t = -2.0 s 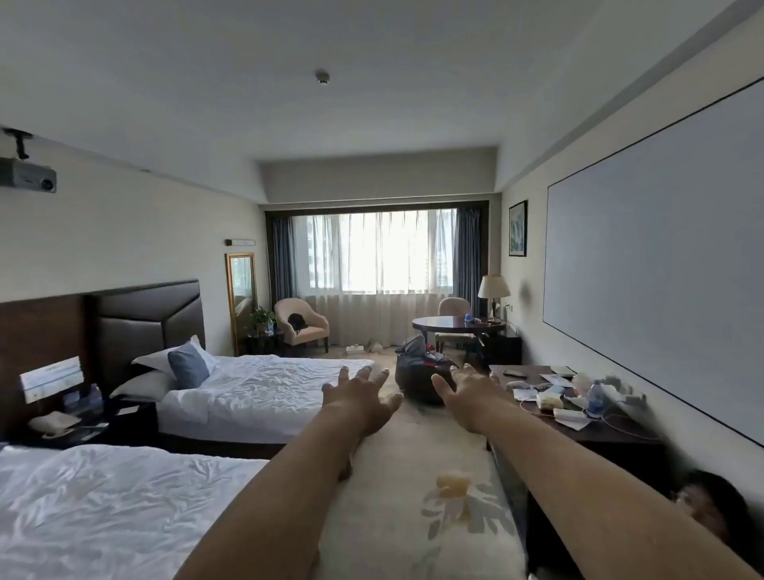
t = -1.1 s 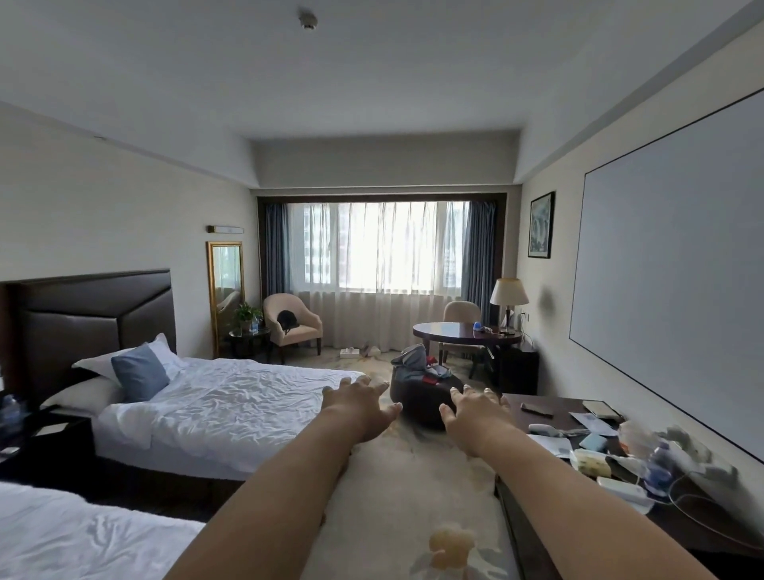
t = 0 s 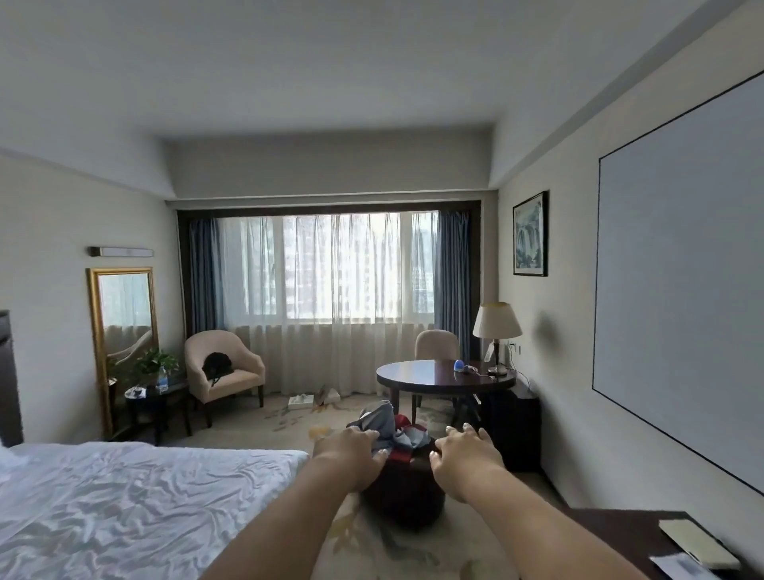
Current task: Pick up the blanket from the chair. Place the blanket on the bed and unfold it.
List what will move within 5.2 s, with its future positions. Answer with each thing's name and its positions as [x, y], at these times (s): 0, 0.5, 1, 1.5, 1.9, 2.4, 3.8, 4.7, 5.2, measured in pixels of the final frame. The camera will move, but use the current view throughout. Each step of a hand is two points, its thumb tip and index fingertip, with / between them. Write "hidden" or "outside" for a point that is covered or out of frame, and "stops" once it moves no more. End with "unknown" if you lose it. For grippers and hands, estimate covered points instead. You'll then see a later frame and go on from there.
blue blanket with red stripe: [388, 428] [388, 428] [388, 428] [388, 428] [388, 428] [388, 428] [387, 426] [365, 378] [325, 358]
left hand: [389, 451]/[376, 438] [395, 377]/[391, 377] [400, 337]/[398, 334] [397, 322]/[393, 320] [384, 326]/[381, 325] [381, 339]/[379, 337] [381, 419]/[391, 416] [350, 361]/[350, 360] [297, 342]/[295, 341]
right hand: [434, 448]/[439, 436] [435, 376]/[434, 371] [427, 339]/[428, 337] [417, 322]/[417, 319] [399, 328]/[399, 326] [387, 336]/[387, 334] [388, 422]/[392, 420] [356, 360]/[354, 358] [304, 340]/[300, 340]

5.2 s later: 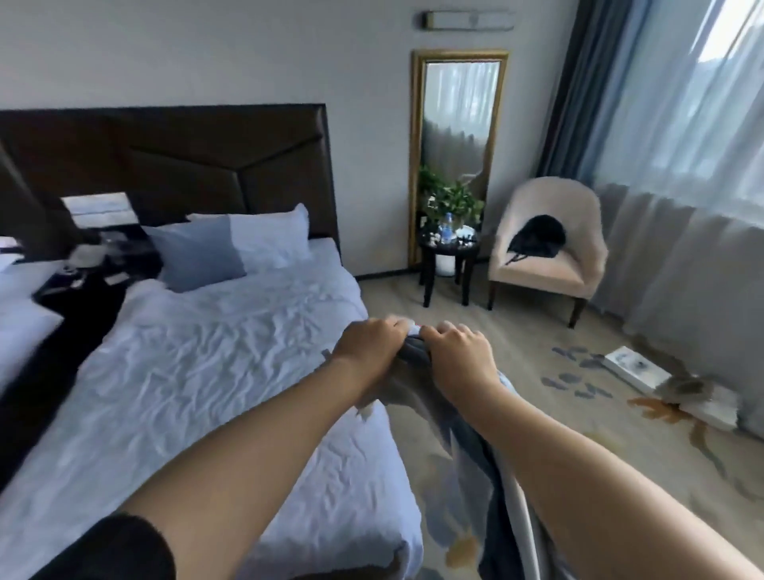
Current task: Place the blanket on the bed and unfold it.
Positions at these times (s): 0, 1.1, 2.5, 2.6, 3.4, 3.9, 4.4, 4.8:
blue blanket with red stripe: [483, 454] [153, 408] [231, 438] [230, 438] [233, 452] [226, 437] [206, 417] [155, 424]
left hand: [396, 339]/[402, 331] [67, 341]/[79, 328] [138, 463]/[149, 462] [135, 461]/[148, 458] [133, 484]/[165, 469] [129, 445]/[140, 445] [97, 386]/[114, 374] [15, 377]/[33, 362]
right hand: [428, 350]/[423, 336] [125, 322]/[108, 311] [208, 470]/[221, 444] [204, 476]/[218, 447] [198, 511]/[216, 471] [193, 473]/[199, 435] [145, 455]/[157, 423] [144, 455]/[137, 433]

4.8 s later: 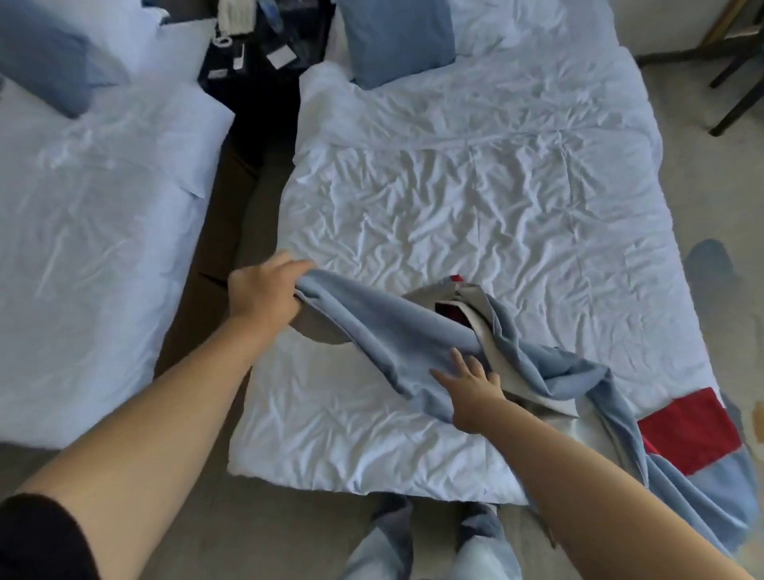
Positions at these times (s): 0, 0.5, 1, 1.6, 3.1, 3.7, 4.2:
blue blanket with red stripe: [477, 383] [439, 398] [497, 406] stops
small blue, red and grey cloth: [483, 323] [483, 323] [483, 323] [498, 353] [605, 274] hidden hidden
left hand: [296, 291]/[308, 264] [323, 380]/[321, 351] [513, 399]/[541, 348] [507, 378]/[530, 363] outside unknown
right hand: [456, 410]/[432, 366] [458, 402]/[437, 362] [566, 438]/[565, 387] [567, 425]/[585, 382] [697, 217]/outside unknown

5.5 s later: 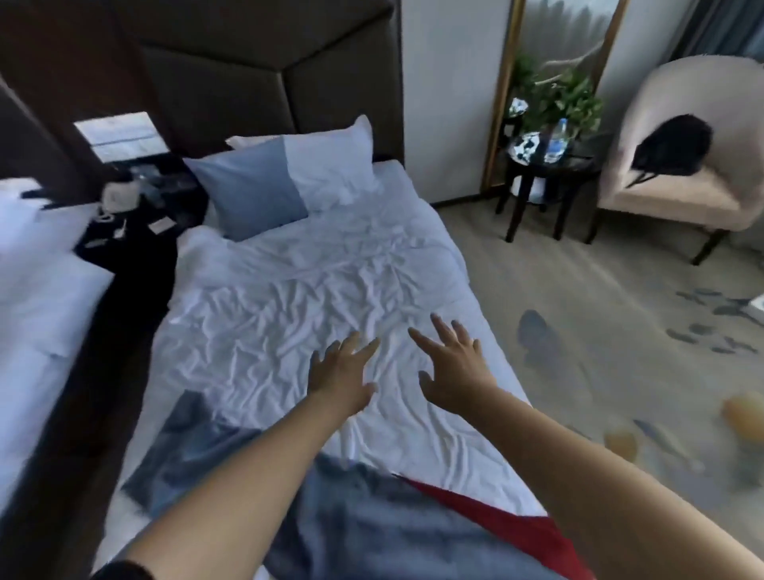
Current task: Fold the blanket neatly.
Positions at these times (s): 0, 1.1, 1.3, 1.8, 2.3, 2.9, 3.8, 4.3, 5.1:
blue blanket with red stripe: [364, 520] [320, 530] [325, 533] [338, 533] [423, 476] [352, 441] [392, 465] [345, 461] [323, 510]
left hand: [378, 381]/[375, 334] [379, 473]/[381, 471] [403, 479]/[400, 487] [472, 524]/[463, 528] [443, 403]/[437, 403] [359, 457]/[342, 423] [372, 531]/[385, 480] [278, 440]/[272, 424] [202, 575]/[201, 563]
right hand: [421, 371]/[413, 324] [403, 494]/[401, 476] [444, 505]/[444, 496] [500, 552]/[508, 547] [474, 420]/[478, 409] [363, 451]/[350, 411] [447, 506]/[444, 495] [284, 456]/[283, 428] [219, 571]/[215, 571]

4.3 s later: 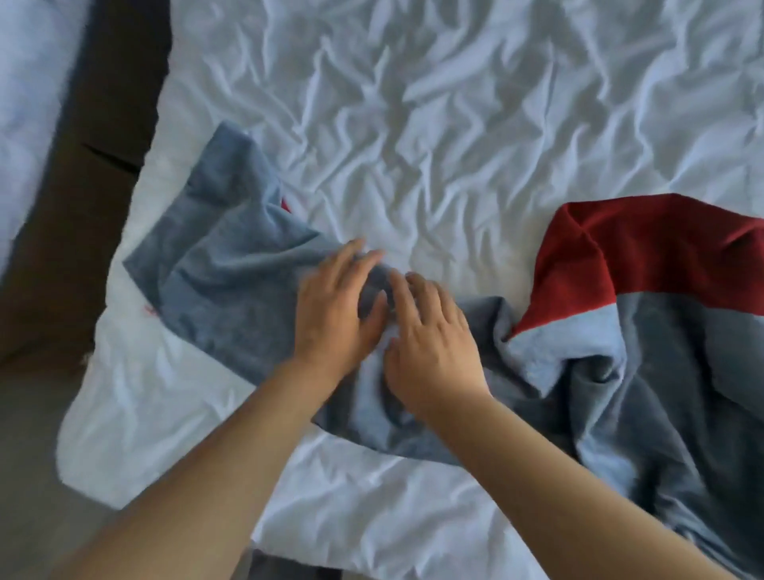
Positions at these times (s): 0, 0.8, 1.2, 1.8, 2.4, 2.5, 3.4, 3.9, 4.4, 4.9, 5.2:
blue blanket with red stripe: [489, 359] [368, 397] [378, 393] [295, 284] [358, 293] [344, 293] [204, 337] [158, 338] [149, 311] [158, 321] [243, 330]
left hand: [387, 292]/[380, 253] [225, 448]/[228, 421] [296, 351]/[306, 329] [223, 196]/[201, 142] [245, 327]/[231, 283] [225, 347]/[210, 301] [70, 436]/[102, 400] [85, 346]/[92, 334] [42, 382]/[51, 386] [93, 313]/[111, 291] [185, 285]/[190, 258]
right hand: [394, 334]/[401, 273] [251, 455]/[246, 446] [302, 369]/[312, 362] [275, 224]/[266, 167] [275, 354]/[276, 296] [252, 416]/[240, 361] [138, 449]/[139, 442] [114, 323]/[105, 312] [84, 325]/[77, 306] [103, 308]/[116, 276] [254, 281]/[259, 241]

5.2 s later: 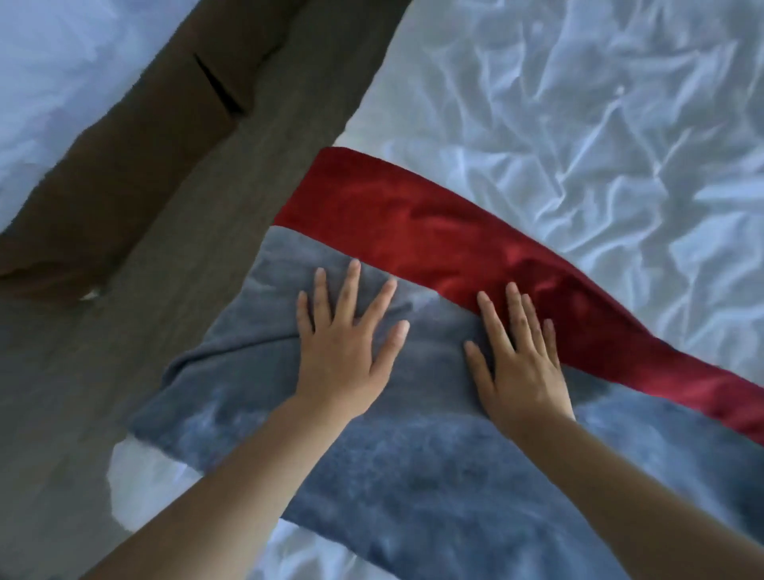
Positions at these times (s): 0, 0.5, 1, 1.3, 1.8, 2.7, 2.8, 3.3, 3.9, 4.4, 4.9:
blue blanket with red stripe: [454, 407] [656, 483] [649, 524] [686, 518] [629, 454] [503, 358] [503, 344] [558, 390] [642, 449] [747, 540] outside
left hand: [401, 325]/[393, 283] [666, 379]/[675, 351] [667, 396]/[628, 387] [691, 365]/[672, 358] [608, 388]/[619, 341] [445, 134]/[443, 133] [449, 138]/[442, 122] [456, 394]/[456, 334] outside outside outside
right hand: [473, 344]/[486, 295] [747, 442]/[748, 403] [707, 462]/[702, 435] outside [695, 421]/[713, 379] [575, 187]/[566, 195] [539, 218]/[547, 181] [501, 401]/[524, 349] outside outside outside

